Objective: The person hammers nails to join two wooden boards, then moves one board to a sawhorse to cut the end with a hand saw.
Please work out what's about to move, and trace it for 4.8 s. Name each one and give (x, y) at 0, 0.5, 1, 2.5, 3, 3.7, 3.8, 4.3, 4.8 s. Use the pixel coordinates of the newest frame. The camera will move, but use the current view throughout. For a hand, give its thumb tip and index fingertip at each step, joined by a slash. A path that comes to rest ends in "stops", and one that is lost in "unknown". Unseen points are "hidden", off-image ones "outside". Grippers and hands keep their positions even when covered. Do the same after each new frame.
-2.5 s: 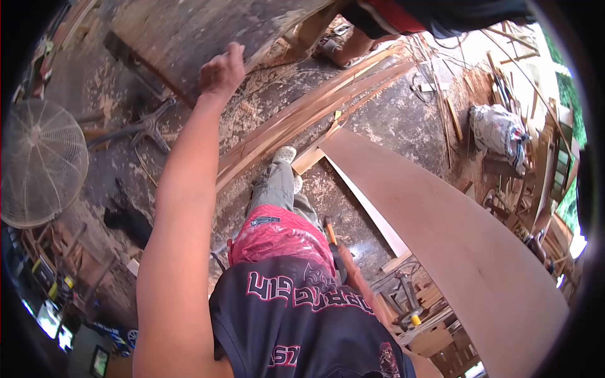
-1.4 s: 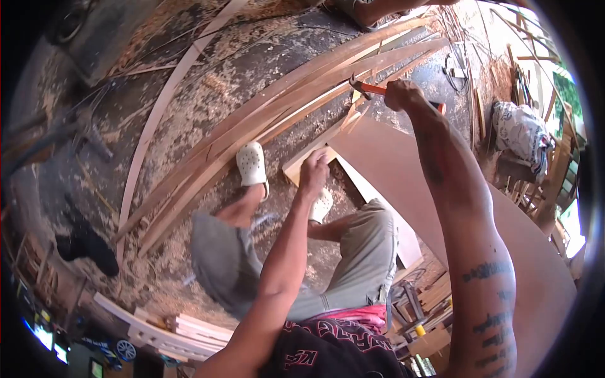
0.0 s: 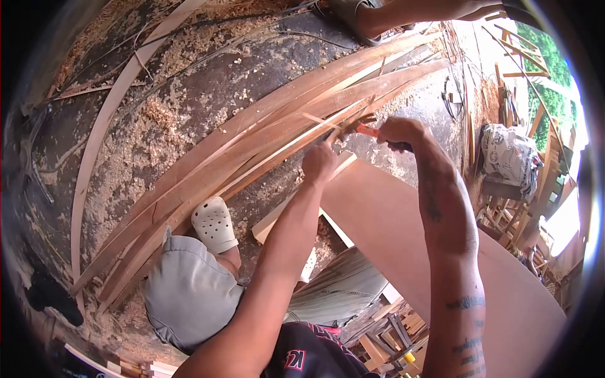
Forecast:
claw hammer with orange and black handle: (378, 134) (404, 135) (405, 146) (400, 153) (407, 141) (397, 138) (396, 137) (412, 142) (416, 152)
left hand: (329, 147)/(333, 146) (336, 178)/(343, 171) (337, 177)/(344, 171) (375, 175)/(379, 174) (340, 69)/(338, 65) (344, 93)/(351, 90) (347, 93)/(352, 88) (346, 86)/(350, 80) (347, 85)/(350, 80)
right hand: (381, 139)/(388, 145) (411, 144)/(411, 143) (408, 157)/(405, 153) (407, 160)/(400, 156) (411, 149)/(405, 145) (401, 145)/(398, 151) (401, 150)/(399, 153) (418, 147)/(409, 146) (420, 161)/(411, 156)

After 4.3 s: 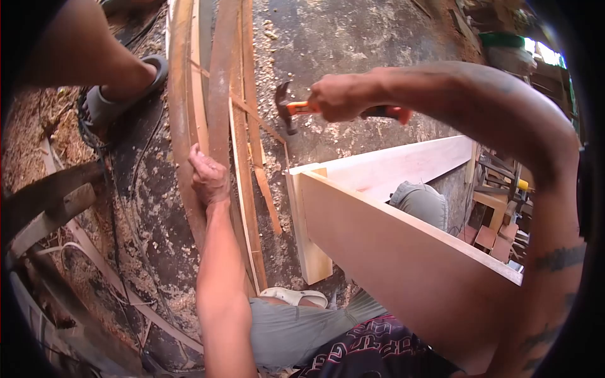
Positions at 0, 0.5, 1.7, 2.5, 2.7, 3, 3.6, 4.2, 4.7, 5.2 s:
claw hammer with orange and black handle: (317, 107) (333, 115) (250, 145) (232, 240) (254, 266) (278, 268) (279, 264) (278, 273) (276, 279) (271, 271)
small metal nail: hidden hidden hidden hidden (277, 233) (279, 224) (282, 229) (285, 231) (288, 230) (292, 241)
left hand: (203, 154)/(197, 143) (203, 153)/(198, 143) (202, 156)/(190, 142) (260, 239)/(265, 235) (274, 233)/(279, 229) (279, 230)/(280, 222) (283, 230)/(286, 226) (285, 230)/(290, 230) (286, 228)/(291, 228) (301, 252)/(304, 249)
right hand: (329, 108)/(321, 111) (348, 126)/(334, 122) (281, 133)/(286, 134) (253, 245)/(245, 226) (275, 274)/(269, 257) (296, 280)/(293, 263) (295, 273)/(290, 258) (286, 275)/(269, 270) (282, 284)/(271, 275) (283, 275)/(267, 268)

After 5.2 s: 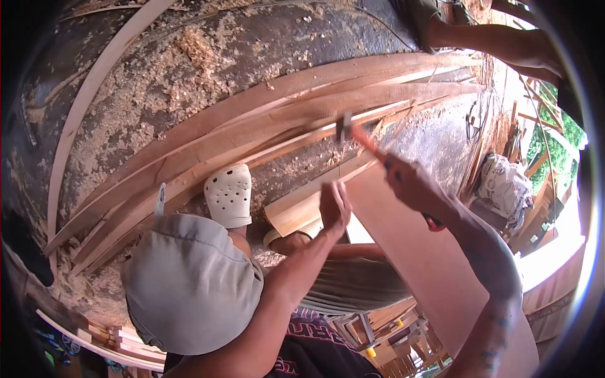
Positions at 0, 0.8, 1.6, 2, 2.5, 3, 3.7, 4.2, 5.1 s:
claw hammer with orange and black handle: (383, 161) (382, 167) (398, 161) (380, 186) (379, 174) (387, 164) (392, 159) (383, 179) (420, 159)
thin pale wood strip: (312, 135) (312, 135) (312, 135) (312, 135) (312, 135) (318, 119) (305, 127) stops
left hand: (341, 186)/(339, 187) (357, 188)/(360, 198) (325, 168)/(319, 176) (268, 133)/(275, 147) (285, 126)/(287, 139) (302, 125)/(302, 137) (340, 178)/(342, 173) (335, 181)/(339, 174) (347, 165)/(336, 168)
right hand: (391, 173)/(384, 156) (390, 175)/(379, 155) (406, 175)/(393, 158) (370, 179)/(374, 186) (371, 169)/(370, 166) (375, 157)/(373, 156) (393, 171)/(385, 145) (387, 178)/(378, 159) (436, 185)/(418, 155)

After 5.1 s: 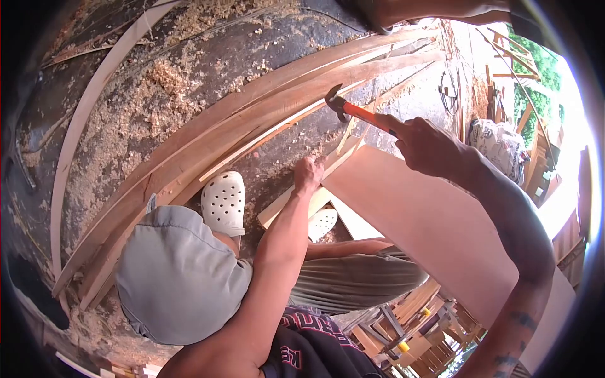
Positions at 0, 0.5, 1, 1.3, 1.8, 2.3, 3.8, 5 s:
claw hammer with orange and black handle: (383, 123) (332, 131) (346, 156) (302, 164) (345, 143) (369, 153) (377, 124) (364, 134)
left hand: (327, 157)/(317, 163) (286, 139)/(295, 142) (300, 134)/(303, 141) (307, 133)/(308, 133) (302, 119)/(307, 127) (301, 126)/(305, 134) (344, 78)/(349, 90) (341, 89)/(343, 75)
right hand: (406, 144)/(379, 119) (343, 140)/(333, 141) (348, 170)/(342, 160) (344, 162)/(340, 153) (347, 154)/(345, 149) (376, 159)/(375, 155) (377, 139)/(388, 133) (369, 146)/(375, 143)

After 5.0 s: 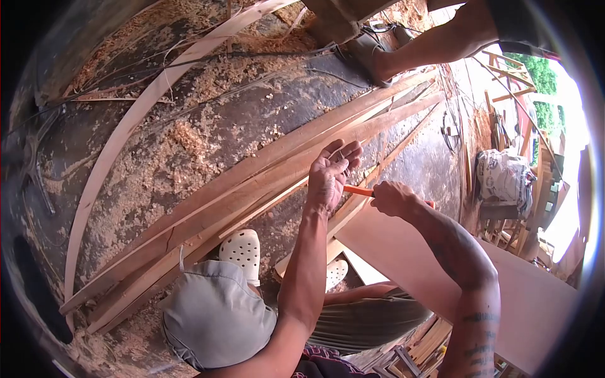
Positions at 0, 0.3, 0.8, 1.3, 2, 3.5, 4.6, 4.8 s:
claw hammer with orange and black handle: (369, 193) (370, 193) (384, 186) (375, 192) (360, 167) (354, 143) (357, 224) (352, 230)
small metal nail: (337, 153) (342, 161) (329, 214) stops
left hand: (345, 157)/(346, 144) (338, 161)/(343, 159) (331, 211)/(332, 213) (330, 213)/(330, 218) (334, 216)/(334, 221) (300, 224)/(301, 222) (317, 206)/(322, 219) (319, 207)/(324, 217)
right hand: (373, 204)/(380, 200) (374, 205)/(381, 199) (384, 195)/(393, 196) (377, 201)/(372, 184) (367, 178)/(353, 152) (349, 155)/(344, 134) (352, 235)/(364, 231) (348, 241)/(359, 237)

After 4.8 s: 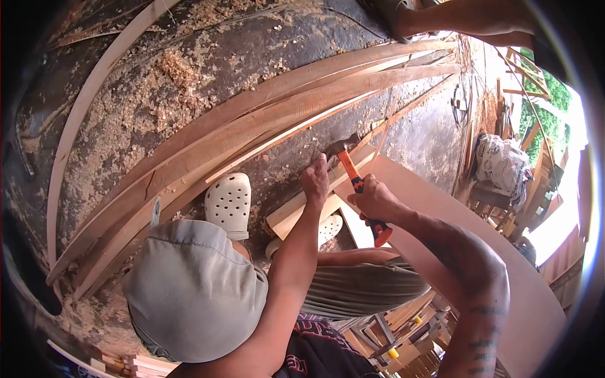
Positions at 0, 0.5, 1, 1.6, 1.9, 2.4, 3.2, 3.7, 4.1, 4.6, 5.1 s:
claw hammer with orange and black handle: (358, 184) (359, 197) (369, 195) (372, 172) (381, 171) (373, 156) (419, 94) (403, 95) (376, 166) (366, 180) (366, 174)
left hand: (321, 154)/(325, 166) (325, 163)/(326, 170) (329, 163)/(328, 172) (345, 195)/(344, 210) (352, 189)/(349, 201) (352, 191)/(341, 201) (351, 194)/(339, 202) (351, 194)/(338, 203) (352, 195)/(340, 203) (354, 200)/(342, 206) (354, 200)/(341, 206)
right hand: (353, 196)/(365, 193) (353, 209)/(363, 210) (366, 207)/(372, 203) (375, 179)/(380, 179) (385, 177)/(388, 176) (377, 165)/(369, 154) (411, 121)/(405, 88) (410, 121)/(405, 73) (372, 174)/(363, 148) (370, 193)/(352, 169) (376, 192)/(359, 171)

